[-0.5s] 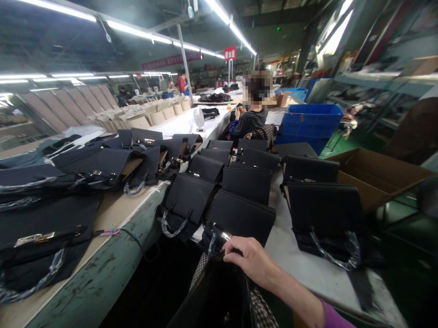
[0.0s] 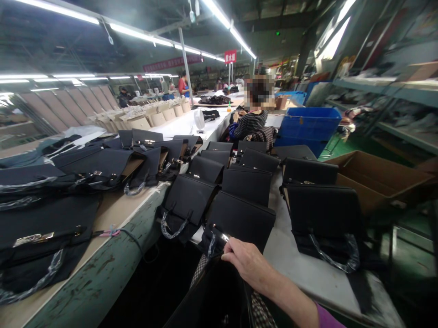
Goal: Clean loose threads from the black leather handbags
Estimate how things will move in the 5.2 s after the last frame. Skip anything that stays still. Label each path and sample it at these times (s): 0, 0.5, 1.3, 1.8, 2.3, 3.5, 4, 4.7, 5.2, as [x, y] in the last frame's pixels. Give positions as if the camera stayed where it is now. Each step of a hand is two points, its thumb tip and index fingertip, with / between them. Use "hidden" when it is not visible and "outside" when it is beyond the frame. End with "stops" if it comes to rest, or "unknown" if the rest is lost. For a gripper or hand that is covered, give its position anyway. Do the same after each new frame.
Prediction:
black leather handbag: [214, 296] [207, 296] [218, 288] [218, 289] [218, 291] [218, 295] [212, 299] outside [200, 320]
right hand: [224, 254]/[227, 260] [215, 256]/[218, 261] [229, 256]/[227, 258] [227, 254]/[227, 258] [228, 254]/[231, 253] [218, 261]/[214, 257] [217, 259]/[214, 259] [215, 262]/[207, 265] [213, 261]/[206, 265]

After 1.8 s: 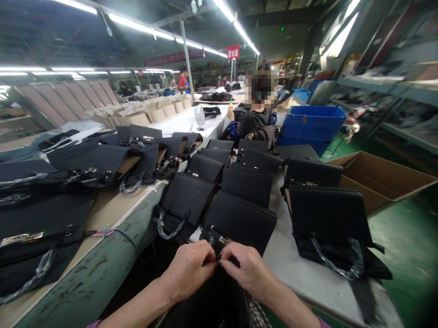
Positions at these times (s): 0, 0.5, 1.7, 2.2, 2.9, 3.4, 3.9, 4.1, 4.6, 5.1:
black leather handbag: [214, 299] [214, 302] [213, 307] [207, 310] outside outside outside outside outside [197, 325]
left hand: [211, 263]/[210, 267] [216, 264]/[214, 254] [206, 259]/[206, 254] unknown
right hand: [224, 260]/[224, 264] [225, 260]/[229, 259] [215, 268]/[211, 264] [214, 266]/[210, 265] [211, 271]/[203, 272] [209, 269]/[202, 273] [213, 265]/[204, 266] [214, 266]/[204, 267] [211, 267]/[203, 269] [211, 274]/[193, 262]

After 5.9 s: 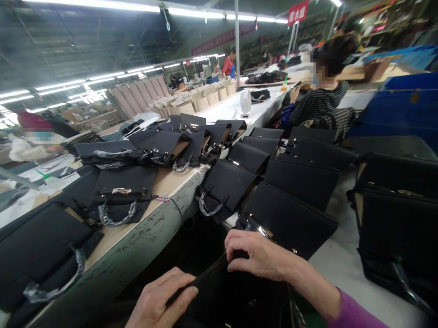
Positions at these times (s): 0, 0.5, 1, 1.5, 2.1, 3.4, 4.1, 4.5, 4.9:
black leather handbag: [236, 296] [237, 297] [239, 297] [243, 297] [245, 298] [261, 295] [262, 295] [262, 285] [261, 286]
left hand: [194, 290]/[200, 291] [195, 296]/[197, 288] [195, 290]/[201, 273] [198, 278]/[196, 293] [211, 270]/[202, 290] [229, 265]/[219, 277] [236, 267]/[220, 274] [242, 252]/[233, 260] [244, 256]/[234, 263]
right hand: [229, 271]/[232, 264] [229, 260]/[236, 260] [231, 256]/[236, 257] [231, 257]/[237, 257] [233, 262]/[239, 261] [247, 254]/[254, 256] [246, 249]/[252, 253] [250, 255]/[252, 253] [257, 258]/[260, 256]

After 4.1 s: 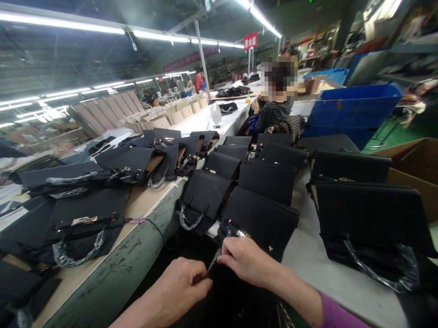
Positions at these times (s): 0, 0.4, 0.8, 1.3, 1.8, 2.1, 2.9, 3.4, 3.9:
black leather handbag: [236, 302] [236, 291] [235, 293] [236, 293] [233, 292] [234, 288] [230, 297] [227, 289] [222, 290]
left hand: [210, 280]/[194, 292] [216, 262]/[208, 273] [218, 266]/[209, 276] [218, 265]/[212, 276] [223, 261]/[222, 262] [218, 254]/[219, 264] unknown
right hand: [219, 258]/[226, 261] [224, 263]/[226, 260] [231, 264]/[233, 261] [231, 257]/[233, 252] [233, 257]/[224, 261] [232, 256]/[223, 257] [229, 253]/[228, 260] [227, 253]/[222, 255] [221, 250]/[221, 255]

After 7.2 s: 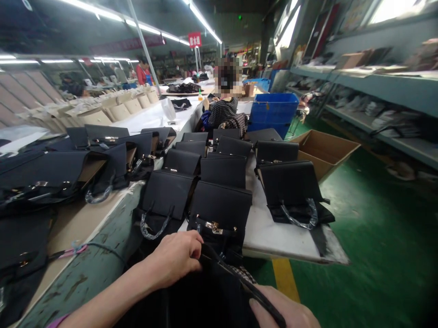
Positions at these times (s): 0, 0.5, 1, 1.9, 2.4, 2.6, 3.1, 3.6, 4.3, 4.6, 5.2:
black leather handbag: [209, 296] [212, 301] [225, 299] [230, 300] [232, 297] [232, 297] [232, 297] [230, 294] [228, 293] [224, 289] [227, 288]
left hand: [199, 263]/[194, 265] [202, 276]/[196, 281] [203, 289]/[200, 289] [222, 262]/[219, 267] [221, 260]/[217, 265] [222, 262]/[217, 268] [218, 269]/[215, 273] [218, 266]/[215, 271] [218, 264]/[216, 269] [218, 260]/[215, 262] [215, 256]/[216, 258]

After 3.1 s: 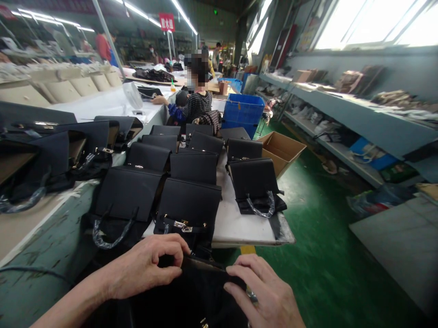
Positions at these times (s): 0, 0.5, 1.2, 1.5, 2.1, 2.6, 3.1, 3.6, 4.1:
black leather handbag: [192, 296] [190, 293] [188, 293] [184, 289] [188, 288] [192, 296] [172, 281] [164, 280] [159, 286]
left hand: [179, 270]/[175, 275] [180, 266]/[176, 272] [180, 264]/[176, 271] [180, 260]/[177, 263] [178, 256]/[179, 258] [178, 261]/[178, 262] [168, 263]/[164, 258] [161, 250]/[157, 256] [159, 253]/[155, 258]
right hand: [235, 279]/[229, 275] [234, 274]/[229, 281] [225, 271]/[231, 268] [223, 270]/[229, 262] [224, 271]/[224, 264] [202, 276]/[224, 275] [187, 260]/[201, 266] [186, 258]/[203, 265] [184, 267]/[199, 272]

